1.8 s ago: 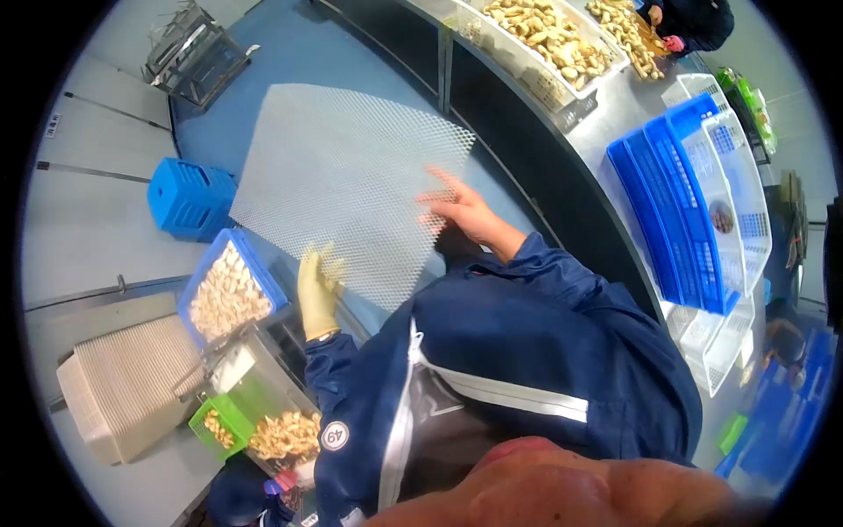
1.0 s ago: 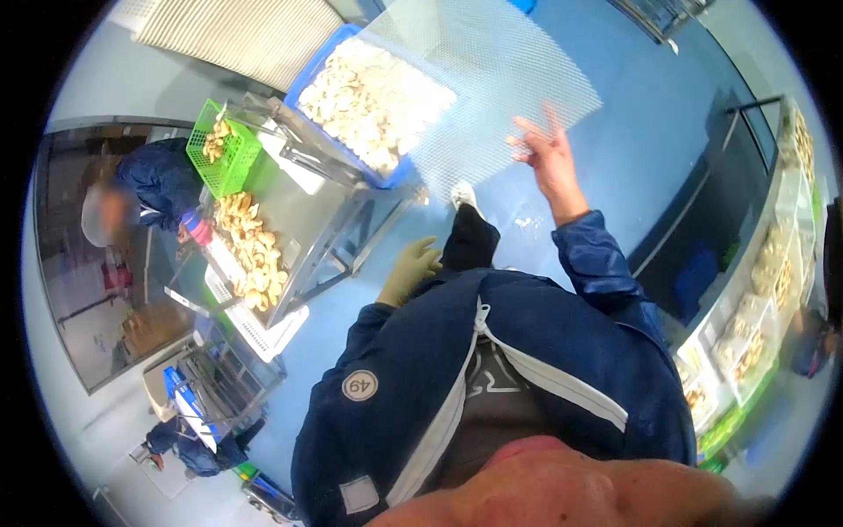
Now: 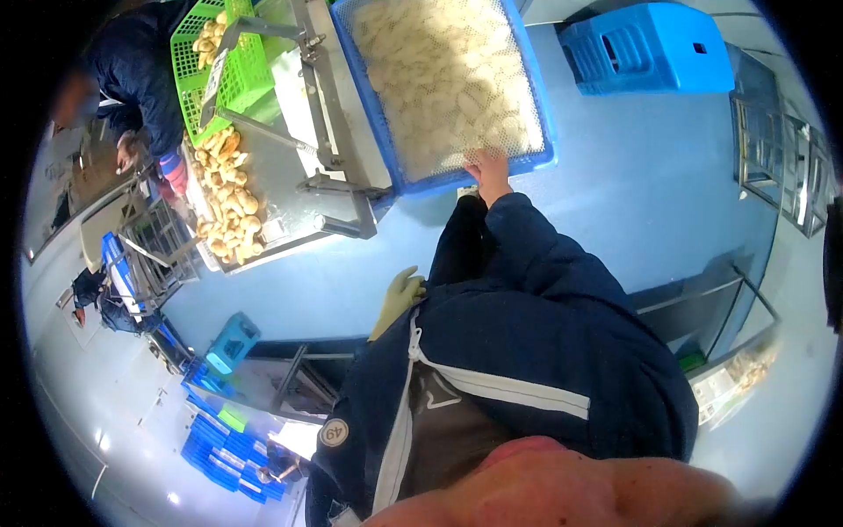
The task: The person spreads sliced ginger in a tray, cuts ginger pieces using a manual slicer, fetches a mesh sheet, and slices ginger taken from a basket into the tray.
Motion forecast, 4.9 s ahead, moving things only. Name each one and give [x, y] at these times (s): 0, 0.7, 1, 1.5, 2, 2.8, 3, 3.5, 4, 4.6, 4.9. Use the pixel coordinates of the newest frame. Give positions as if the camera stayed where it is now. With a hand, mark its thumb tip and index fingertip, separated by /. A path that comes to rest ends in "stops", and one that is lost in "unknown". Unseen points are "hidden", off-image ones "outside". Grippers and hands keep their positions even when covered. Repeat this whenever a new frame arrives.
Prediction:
green plastic basket of ginger: [221, 63] [221, 63] [221, 63] [221, 63] [230, 52] [215, 100] [232, 91] [244, 65] [250, 45] [269, 45] [269, 45]
left hand: [418, 279]/[415, 269] [385, 267]/[389, 251] [270, 255]/[279, 236] [230, 106]/[207, 81] [199, 87]/[194, 82] [180, 152]/[182, 147] [178, 138]/[178, 134] [188, 111]/[191, 106] [194, 80]/[183, 76] [253, 59]/[251, 52] [217, 109]/[218, 97]
right hand: [474, 154]/[476, 144] [484, 149]/[490, 146] [481, 153]/[493, 145] [392, 216]/[395, 211] [404, 206]/[407, 200] [398, 199]/[400, 194] [389, 197]/[389, 192] [398, 205]/[399, 200] [408, 201]/[408, 196] [370, 195]/[371, 192] [307, 220]/[314, 207]

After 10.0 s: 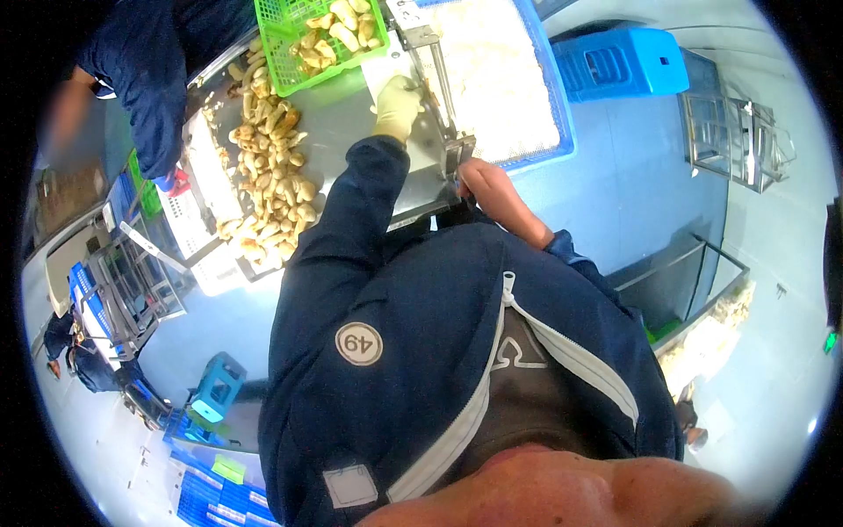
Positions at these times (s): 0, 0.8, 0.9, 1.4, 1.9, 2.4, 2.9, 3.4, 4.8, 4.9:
left hand: [419, 88]/[416, 90] [437, 81]/[439, 73] [415, 62]/[415, 55] [314, 38]/[311, 33] [332, 27]/[317, 30] [417, 98]/[408, 80] [424, 102]/[416, 91] stops

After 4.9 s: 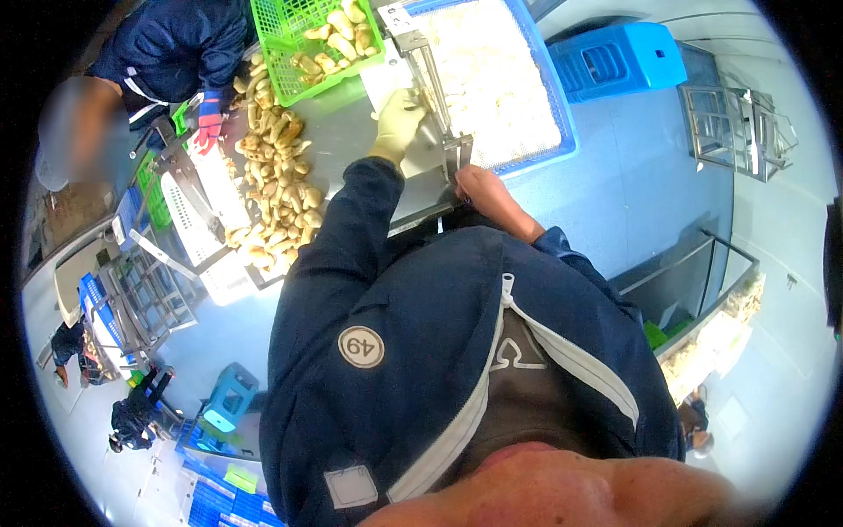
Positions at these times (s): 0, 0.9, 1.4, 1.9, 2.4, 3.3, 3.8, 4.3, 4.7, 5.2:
ginger piece: hidden hidden hidden hidden [389, 103] [415, 101] stops
left hand: [422, 107]/[417, 94] [427, 96]/[429, 91] [319, 42]/[320, 34] [320, 51]/[307, 50] [395, 110]/[390, 104] [425, 111]/[409, 97] [426, 111]/[410, 97] [426, 112]/[414, 98] stops

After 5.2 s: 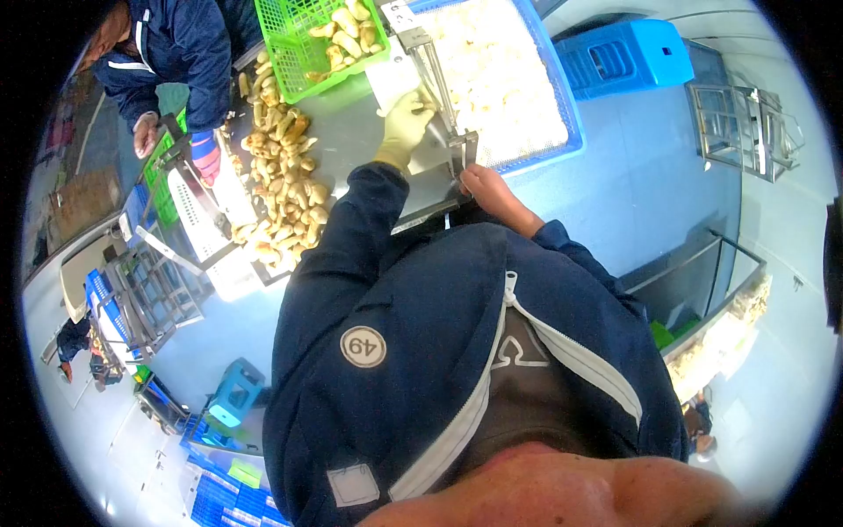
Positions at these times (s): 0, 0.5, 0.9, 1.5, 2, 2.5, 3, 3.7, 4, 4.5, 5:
ginger piece: hidden hidden hidden hidden hidden hidden hidden hidden [364, 61] [424, 104] [424, 103]
left hand: [431, 111]/[424, 95] [431, 108]/[425, 94] [429, 108]/[423, 93] [428, 103]/[417, 95] [436, 97]/[427, 89] [450, 86]/[452, 72] [355, 27]/[336, 35] [348, 50]/[339, 51] [383, 61]/[364, 56] [432, 115]/[423, 101] [435, 113]/[424, 96]

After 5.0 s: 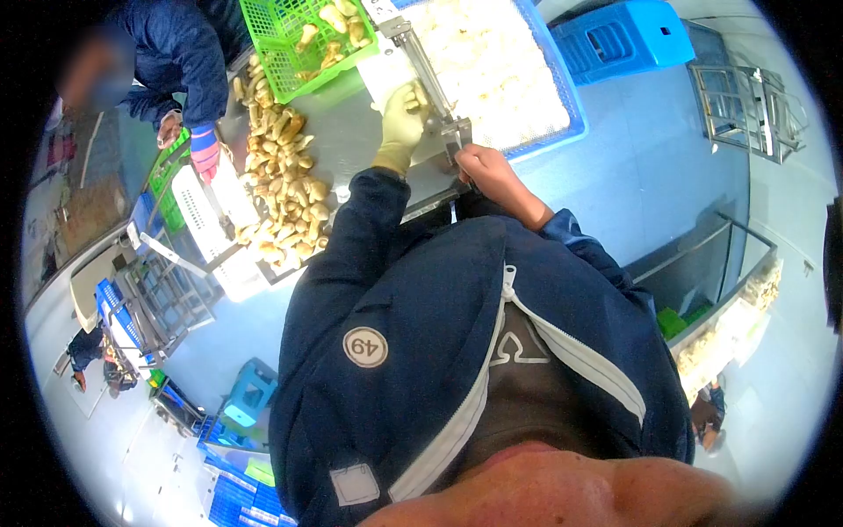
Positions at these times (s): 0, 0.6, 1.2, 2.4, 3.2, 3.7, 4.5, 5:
left hand: [429, 103]/[417, 86] [426, 102]/[416, 84] [425, 100]/[416, 82] [421, 99]/[412, 82] [423, 95]/[415, 84] [432, 88]/[426, 82] [321, 28]/[318, 27] [387, 80]/[386, 77]

